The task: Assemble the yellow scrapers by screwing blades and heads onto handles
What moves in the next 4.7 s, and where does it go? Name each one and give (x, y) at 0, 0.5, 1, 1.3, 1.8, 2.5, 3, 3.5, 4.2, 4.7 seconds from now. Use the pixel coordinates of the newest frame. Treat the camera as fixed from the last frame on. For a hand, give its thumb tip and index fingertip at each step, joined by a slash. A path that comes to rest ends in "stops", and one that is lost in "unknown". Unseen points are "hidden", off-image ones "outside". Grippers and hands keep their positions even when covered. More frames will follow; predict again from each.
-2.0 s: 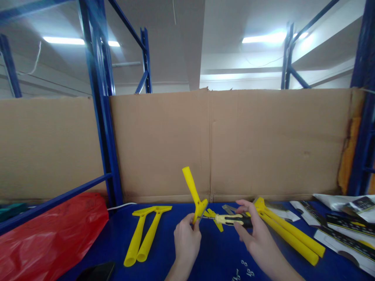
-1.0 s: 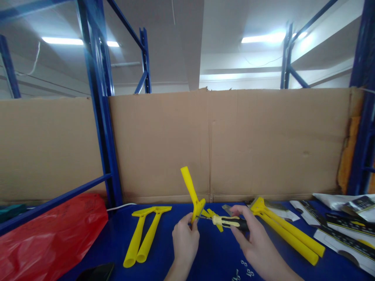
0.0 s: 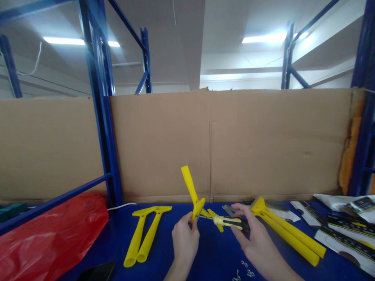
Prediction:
yellow scraper with blade: (193, 193) (198, 193) (198, 193) (198, 191) (193, 190) (199, 188) (221, 194) (239, 226) (238, 228) (237, 228)
yellow and black screwdriver: (226, 222) (227, 225) (227, 223) (226, 222) (221, 226) (236, 227) stops
left hand: (192, 218)/(196, 215) (194, 220)/(196, 214) (194, 219)/(197, 214) (193, 215)/(197, 211) (190, 214)/(193, 210) (193, 213)/(197, 211) (198, 215)/(204, 211) (202, 218)/(210, 211) (236, 266)/(241, 268) (239, 272)/(243, 278)
right hand: (234, 222)/(230, 206) (235, 213)/(231, 214) (233, 219)/(229, 215) (233, 218)/(229, 220) (226, 232)/(221, 228) (241, 233)/(237, 230) (240, 218)/(241, 221) (238, 214)/(231, 222) (232, 227)/(227, 212) (233, 227)/(227, 213)

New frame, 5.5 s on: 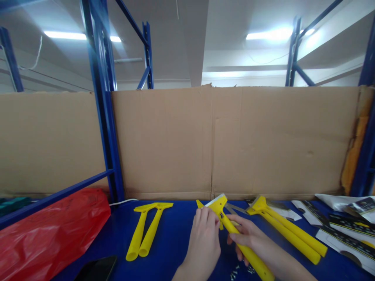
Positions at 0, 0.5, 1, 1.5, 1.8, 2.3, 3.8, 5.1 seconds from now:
yellow scraper with blade: (236, 233) (229, 244) (229, 246) (228, 246) (229, 247) (234, 241) (200, 200) (218, 208)
left hand: (213, 221)/(220, 227) (205, 213)/(210, 217) (208, 214)/(211, 218) (209, 214)/(207, 214) (209, 213)/(209, 214) (207, 235)/(213, 202) (217, 222)/(215, 217) (229, 237)/(229, 231)
right hand: (229, 234)/(224, 216) (225, 250)/(217, 227) (227, 250)/(218, 228) (227, 252)/(218, 229) (225, 251)/(218, 229) (227, 235)/(217, 224) (236, 257)/(233, 261) (231, 229)/(230, 237)

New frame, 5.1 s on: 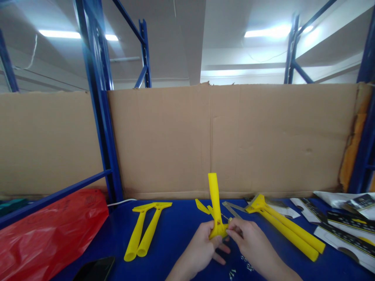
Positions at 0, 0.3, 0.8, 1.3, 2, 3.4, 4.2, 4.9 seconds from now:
yellow scraper with blade: (216, 207) (217, 207) (212, 205) (196, 201) (190, 200) (188, 200) (189, 198) (190, 198)
yellow and black screwdriver: (234, 224) (234, 224) (234, 224) (237, 227) (231, 215) (228, 217) (226, 217) (226, 220)
left hand: (227, 236)/(228, 230) (228, 237)/(229, 231) (229, 233)/(226, 229) (212, 219)/(210, 217) (204, 217)/(204, 215) (202, 219)/(204, 216) (199, 218)/(202, 214) (198, 218)/(201, 213)
right hand: (230, 228)/(229, 236) (229, 227)/(232, 236) (228, 226)/(235, 233) (245, 234)/(239, 224) (238, 214)/(234, 212) (236, 216)/(233, 215) (235, 217)/(230, 209) (234, 212)/(231, 211)

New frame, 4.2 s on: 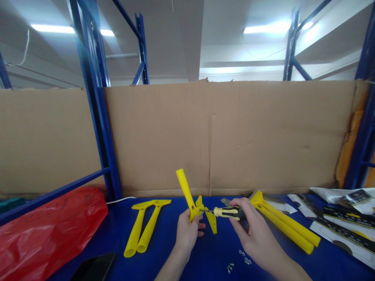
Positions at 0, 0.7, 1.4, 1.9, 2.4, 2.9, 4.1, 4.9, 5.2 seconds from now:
right hand: (233, 213)/(229, 205) (232, 208)/(230, 207) (235, 208)/(232, 200) (235, 207)/(233, 199) (235, 207)/(232, 203) (234, 207)/(231, 202) (235, 211)/(235, 196) (237, 204)/(236, 200) (236, 213)/(231, 199)

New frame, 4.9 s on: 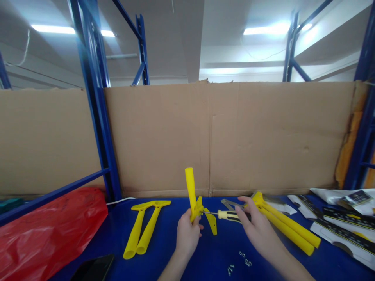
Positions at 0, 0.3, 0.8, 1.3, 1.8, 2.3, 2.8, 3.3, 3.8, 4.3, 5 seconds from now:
left hand: (197, 217)/(201, 213) (196, 217)/(200, 212) (197, 217)/(200, 212) (197, 216)/(199, 212) (199, 215)/(200, 212) (196, 216)/(199, 212) (196, 214)/(199, 210) (195, 214)/(198, 209) (196, 215)/(199, 211) (195, 212)/(197, 208) (195, 206)/(196, 200)
right hand: (237, 205)/(236, 201) (236, 214)/(231, 200) (235, 214)/(230, 201) (233, 216)/(231, 199) (235, 205)/(230, 210) (232, 217)/(229, 207) (233, 208)/(230, 210) (232, 212)/(230, 215) (233, 216)/(231, 209) (231, 211)/(230, 207) (237, 206)/(231, 212)

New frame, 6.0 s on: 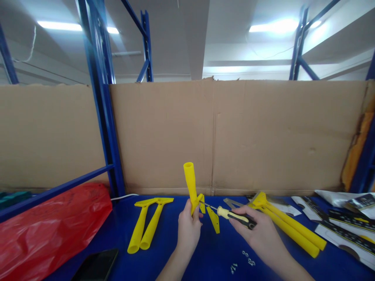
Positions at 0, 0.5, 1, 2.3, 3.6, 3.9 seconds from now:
yellow scraper with blade: (192, 189) (193, 189) (177, 188) (235, 205) (269, 224) (269, 224)
yellow and black screwdriver: (229, 215) (230, 213) (223, 226) (223, 234) stops
yellow scraper handle: (154, 221) (154, 221) (154, 221) (154, 221) (185, 204) (190, 210)
grey metal blade: hidden hidden (238, 204) hidden (234, 204) (230, 202)
left hand: (198, 205)/(199, 200) (197, 203)/(198, 198) (189, 202)/(190, 200) (195, 197)/(195, 201) (187, 204)/(185, 199) (192, 196)/(191, 194)
right hand: (229, 217)/(229, 217) (232, 208)/(233, 212) (225, 227)/(223, 225) (242, 210)/(234, 200) (240, 216)/(234, 207) (230, 214)/(224, 210)

